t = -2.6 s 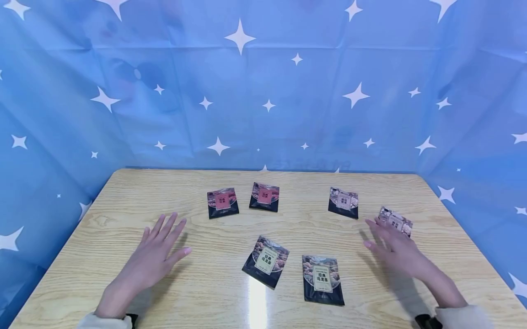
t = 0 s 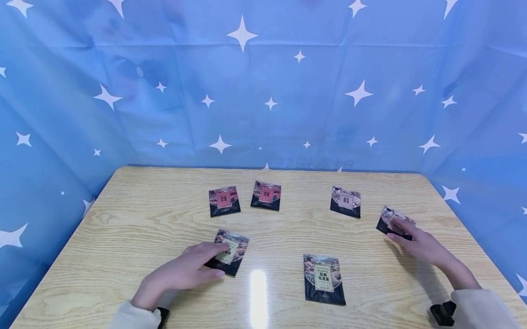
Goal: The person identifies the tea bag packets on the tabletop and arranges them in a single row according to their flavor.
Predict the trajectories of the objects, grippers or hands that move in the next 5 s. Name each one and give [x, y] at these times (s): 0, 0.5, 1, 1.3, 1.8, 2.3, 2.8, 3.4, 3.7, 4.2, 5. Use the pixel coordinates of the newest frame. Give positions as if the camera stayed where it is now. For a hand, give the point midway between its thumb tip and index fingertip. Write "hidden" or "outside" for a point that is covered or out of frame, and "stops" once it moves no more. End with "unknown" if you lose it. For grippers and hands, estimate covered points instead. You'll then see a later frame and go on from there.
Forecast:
green-label tea packet: [227, 252] [188, 250] [164, 249] [157, 248] stops
green-label tea packet: [324, 279] [324, 279] [324, 279] [324, 279] [324, 279] [324, 279] [324, 279] [322, 279] [317, 273] [295, 260] [254, 248]
left hand: [233, 259] [194, 255] [167, 253] [160, 254] [157, 254] stops
right hand: [397, 226] [397, 227] [397, 227] [397, 227] [397, 226] [398, 223] [367, 245] [337, 275] [329, 270] [305, 256] [260, 246]

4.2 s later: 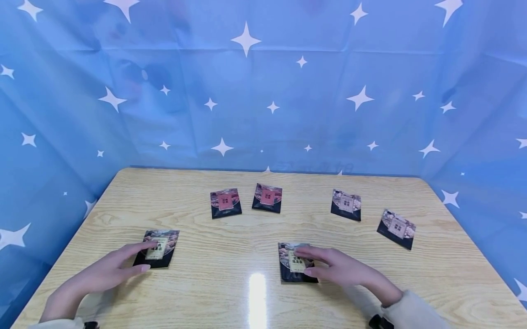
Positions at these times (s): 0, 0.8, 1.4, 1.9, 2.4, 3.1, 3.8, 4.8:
green-label tea packet: [296, 262] [255, 250] [233, 248] [217, 246] [205, 249] stops
right hand: [307, 258] [262, 248] [238, 246] [223, 245] [211, 248] [206, 247] [231, 220] [241, 219]

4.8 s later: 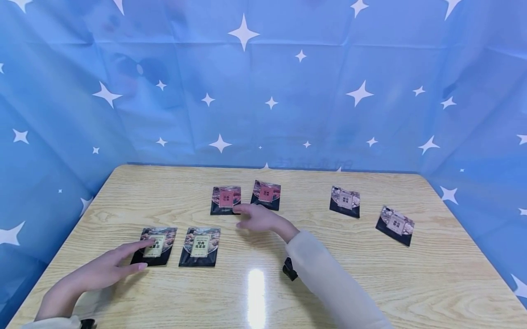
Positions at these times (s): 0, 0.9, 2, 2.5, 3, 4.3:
red-label tea packet: [226, 200] [241, 214] [243, 245] stops
right hand: [240, 217] [257, 234] [261, 271] [259, 274] [259, 268] [289, 200]

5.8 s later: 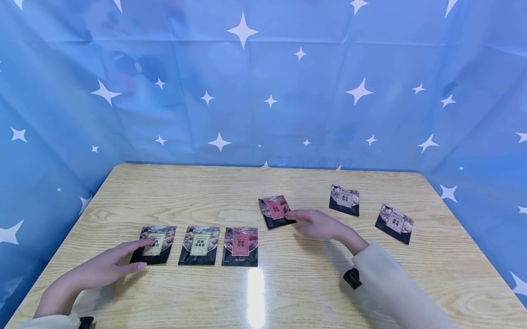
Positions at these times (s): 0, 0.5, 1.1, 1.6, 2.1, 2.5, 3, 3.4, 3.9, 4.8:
red-label tea packet: [277, 211] [282, 225] [285, 230] [286, 231] [285, 241] [282, 248] stops
pale pink tea packet: [344, 200] [344, 200] [344, 200] [344, 200] [344, 200] [344, 200] [344, 200] [344, 200] [345, 200] [334, 227]
right hand: [297, 221] [303, 237] [304, 239] [294, 231] [294, 244] [290, 250] [311, 228] [346, 202] [352, 198] [342, 226]

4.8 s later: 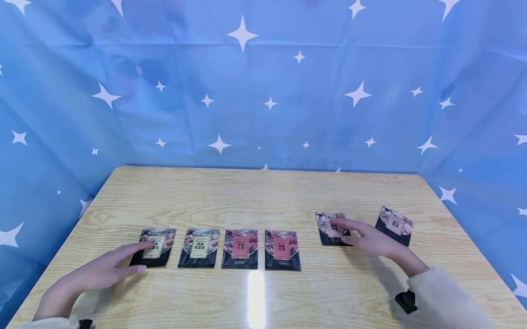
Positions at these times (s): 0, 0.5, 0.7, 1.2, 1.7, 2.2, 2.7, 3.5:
pale pink tea packet: [333, 228] [324, 246] [321, 249] stops
right hand: [341, 227] [332, 245] [330, 250] [329, 252] [334, 245] [387, 218] [399, 221] unknown

